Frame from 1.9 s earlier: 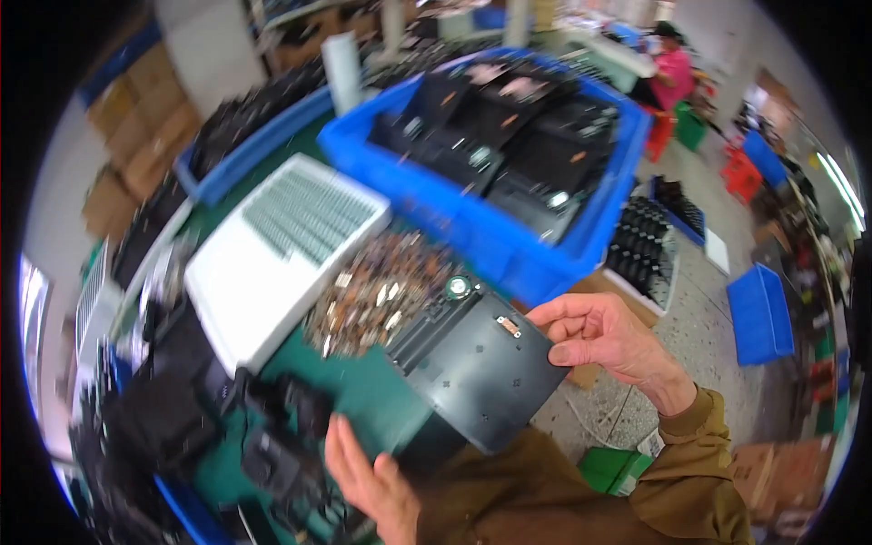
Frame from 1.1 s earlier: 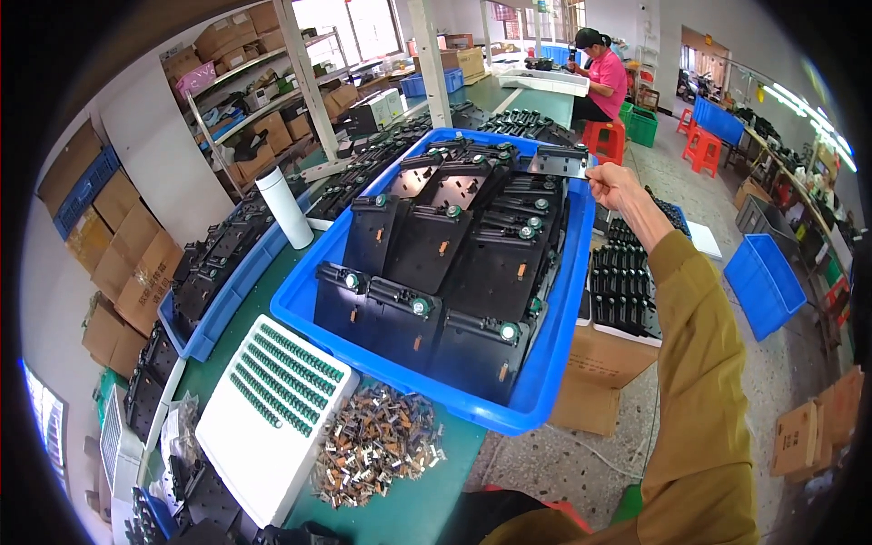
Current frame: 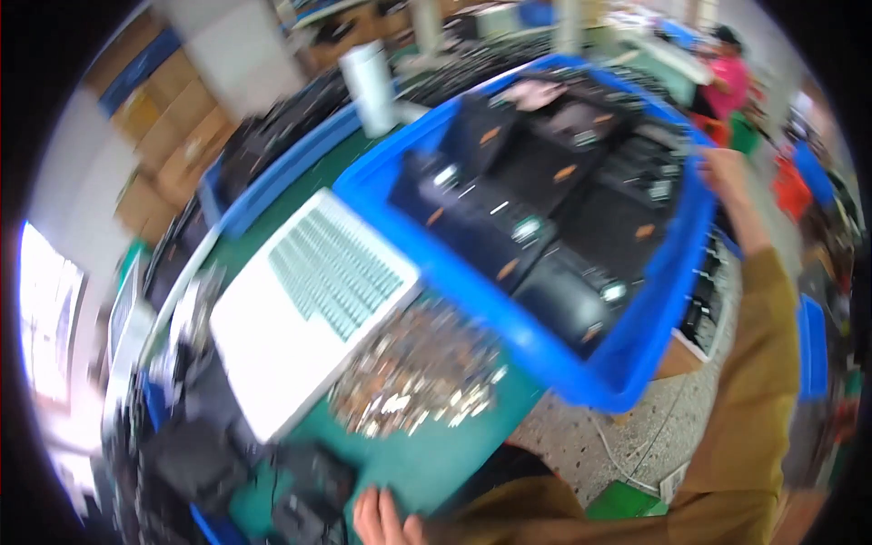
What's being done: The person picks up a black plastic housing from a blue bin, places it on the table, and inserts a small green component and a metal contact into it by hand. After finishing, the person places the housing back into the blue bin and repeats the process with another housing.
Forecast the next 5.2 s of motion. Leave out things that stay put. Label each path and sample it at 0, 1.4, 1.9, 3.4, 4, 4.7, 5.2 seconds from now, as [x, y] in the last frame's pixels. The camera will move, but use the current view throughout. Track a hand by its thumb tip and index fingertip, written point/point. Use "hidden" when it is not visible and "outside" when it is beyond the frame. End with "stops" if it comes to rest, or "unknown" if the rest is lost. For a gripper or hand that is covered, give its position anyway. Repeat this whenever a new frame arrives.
black plastic housing: hidden [232, 352] [218, 340] [442, 502] [440, 496] stops
left hand: [415, 515]/[382, 493] [468, 492]/[430, 473] [466, 494]/[427, 475] [425, 500]/[398, 480] [427, 493]/[398, 477] [435, 495]/[404, 478] [436, 495]/[405, 478]
right hand: [698, 148]/[704, 161] [232, 334]/[217, 325] [209, 310]/[196, 303] [446, 461]/[408, 455] [439, 446]/[424, 437] [335, 299]/[324, 292] [332, 293]/[327, 289]

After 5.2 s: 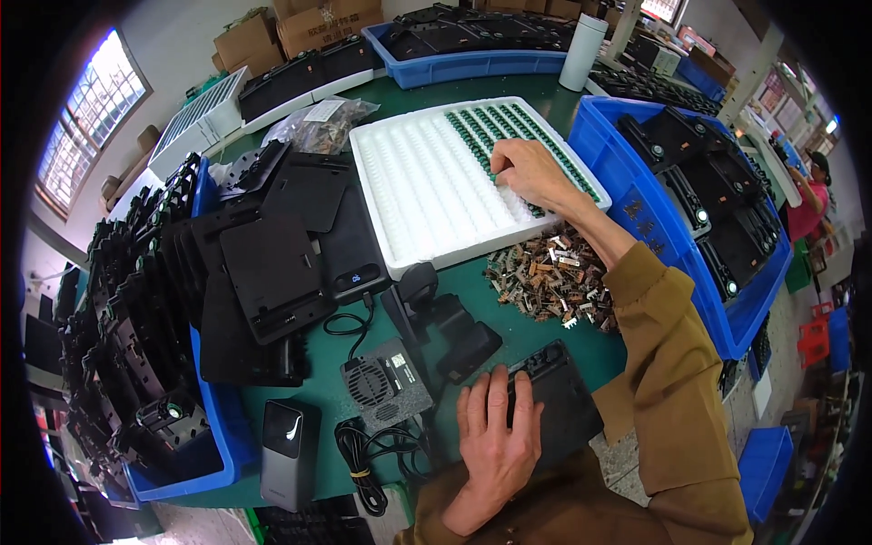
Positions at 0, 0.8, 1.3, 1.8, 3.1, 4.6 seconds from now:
small round green component: [497, 181] [566, 348] [557, 351] stops
right hand: [501, 178]/[497, 173] [567, 347]/[559, 333] [559, 355]/[555, 342] [558, 359]/[552, 342] [558, 364]/[546, 344] [562, 315]/[551, 305]

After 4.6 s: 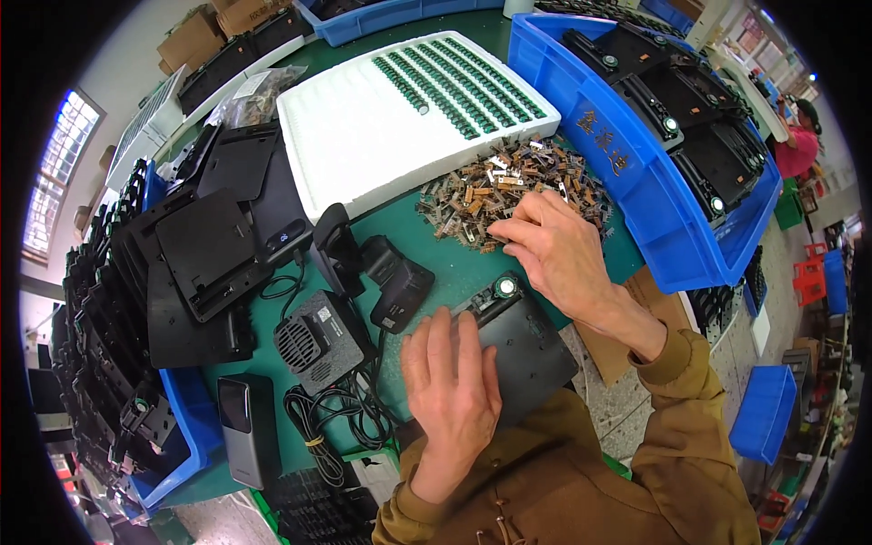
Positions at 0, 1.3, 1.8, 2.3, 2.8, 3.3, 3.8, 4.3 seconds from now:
black plastic housing: [507, 352] [508, 350] [509, 350] [508, 350] [509, 351] [506, 350] [606, 310] [774, 160]
small round green component: [507, 286] [507, 286] [507, 286] [507, 286] [507, 286] [504, 286] [624, 223] [800, 173]
small brown metal contact: [496, 234] [546, 324] [544, 324] [541, 325] [538, 326] [537, 328] [641, 284] [792, 180]
left hand: [485, 349]/[467, 317] [481, 346]/[462, 314] [481, 347]/[462, 314] [483, 350]/[465, 318] [486, 350]/[466, 316] [484, 352]/[460, 315] [475, 379]/[420, 317] [472, 369]/[435, 319]
right hand: [517, 246]/[501, 235] [556, 330]/[539, 316] [553, 332]/[532, 316] [550, 334]/[530, 321] [561, 335]/[544, 314] [562, 364]/[551, 319] [664, 337]/[652, 278] [789, 193]/[792, 184]

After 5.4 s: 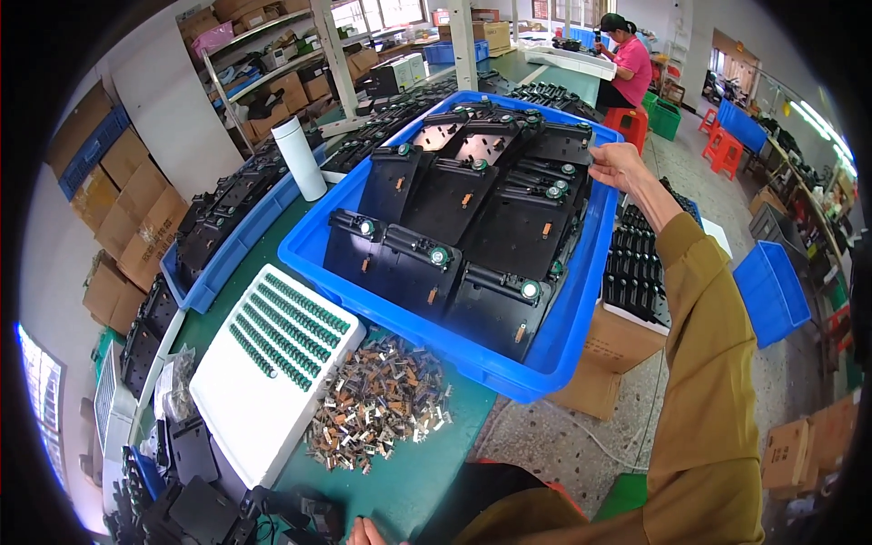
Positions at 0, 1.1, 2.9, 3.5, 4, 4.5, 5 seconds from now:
black plastic housing: [204, 512] [204, 512] [179, 512] [385, 516] [486, 511] [445, 528] [429, 521]
left hand: [400, 543]/[368, 522] [442, 505]/[395, 498] [442, 501]/[396, 494] [391, 533]/[359, 520] [416, 539]/[383, 509] outside outside
right hand: [581, 149]/[587, 146] [213, 486]/[211, 470] outside/[144, 456] [418, 537]/[322, 502] [498, 471]/[470, 488] [501, 459]/[447, 492] [443, 489]/[419, 466]

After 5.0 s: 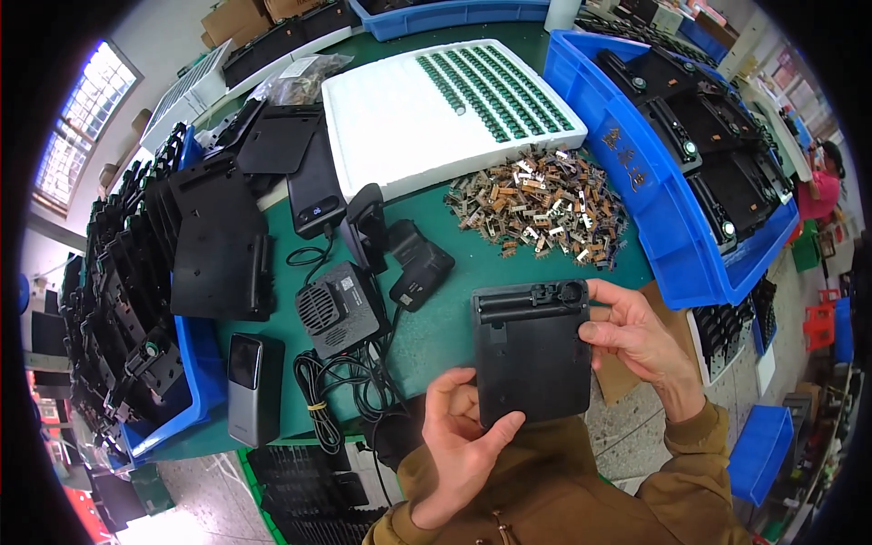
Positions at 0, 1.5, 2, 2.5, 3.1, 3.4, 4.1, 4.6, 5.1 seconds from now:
black plastic housing: [533, 352] [514, 334] [516, 334] [518, 336] [518, 335] [516, 333] [518, 335] [519, 336] hidden
left hand: [521, 419]/[471, 370] [531, 398]/[509, 339] stops
right hand: [581, 326]/[558, 290] [548, 271]/[547, 256] [500, 149]/[498, 138] [487, 235]/[476, 221] [468, 214]/[471, 204] [477, 210]/[479, 198] [460, 216]/[466, 194] [457, 220]/[461, 190] [457, 220]/[470, 192]

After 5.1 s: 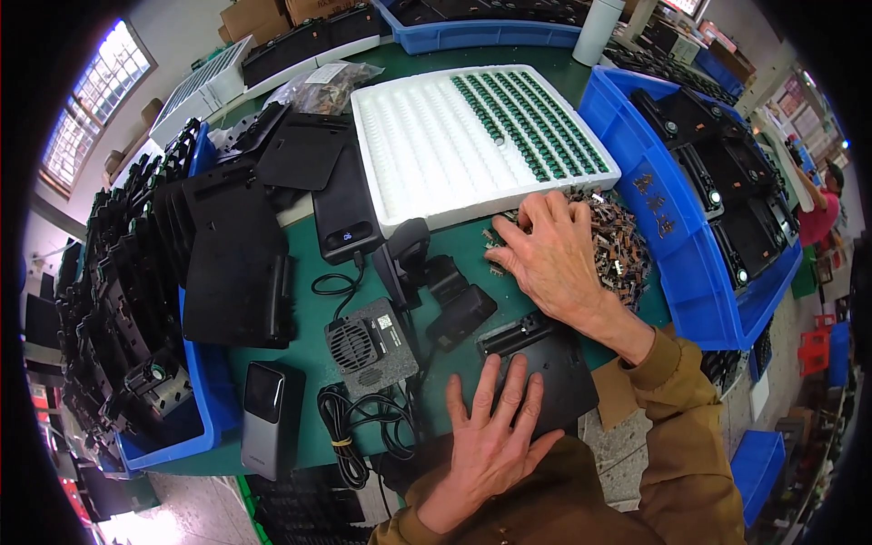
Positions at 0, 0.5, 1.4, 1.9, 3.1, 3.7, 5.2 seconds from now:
small round green component: [499, 140] [499, 140] [499, 140] [499, 140] [542, 213] [548, 317] [545, 318]
right hand: [491, 257]/[505, 230] [493, 259]/[517, 232] [510, 265]/[509, 241] [529, 154]/[516, 141] [552, 205]/[530, 202] [555, 321]/[543, 309] [554, 324]/[551, 311]

